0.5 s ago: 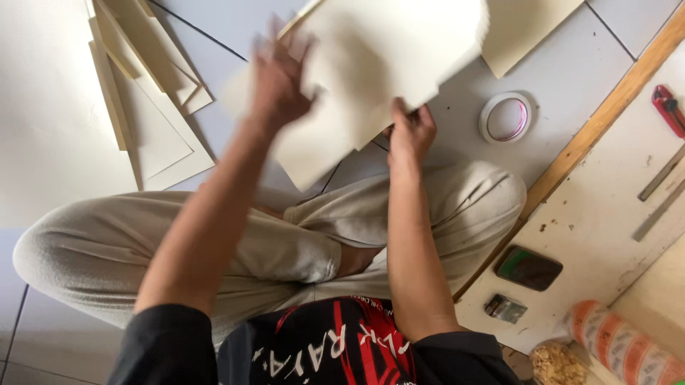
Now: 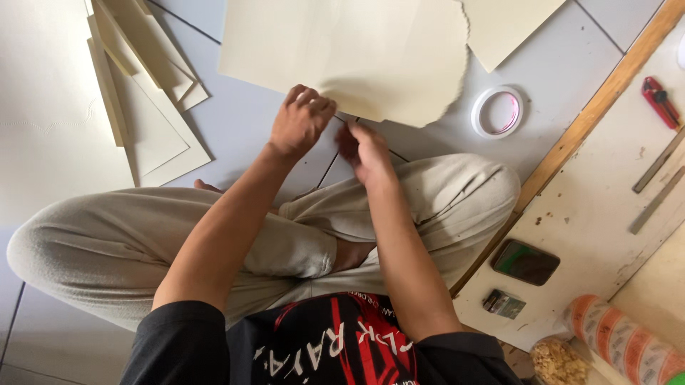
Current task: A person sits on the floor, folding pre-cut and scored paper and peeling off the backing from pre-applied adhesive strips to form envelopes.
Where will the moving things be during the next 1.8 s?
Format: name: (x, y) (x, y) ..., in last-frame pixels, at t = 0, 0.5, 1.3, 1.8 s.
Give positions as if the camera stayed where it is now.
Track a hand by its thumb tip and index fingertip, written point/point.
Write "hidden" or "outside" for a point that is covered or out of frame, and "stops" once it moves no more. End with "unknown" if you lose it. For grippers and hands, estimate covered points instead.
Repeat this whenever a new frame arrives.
cream pre-cut envelope paper sheet: (348, 51) (345, 53) (352, 46) (362, 51)
left hand: (330, 108)/(332, 110) (311, 100)/(319, 104) (324, 100)/(309, 74) (308, 74)/(292, 42)
right hand: (349, 118)/(347, 126) (341, 105)/(342, 105) (363, 118)/(378, 100) (327, 110)/(338, 117)

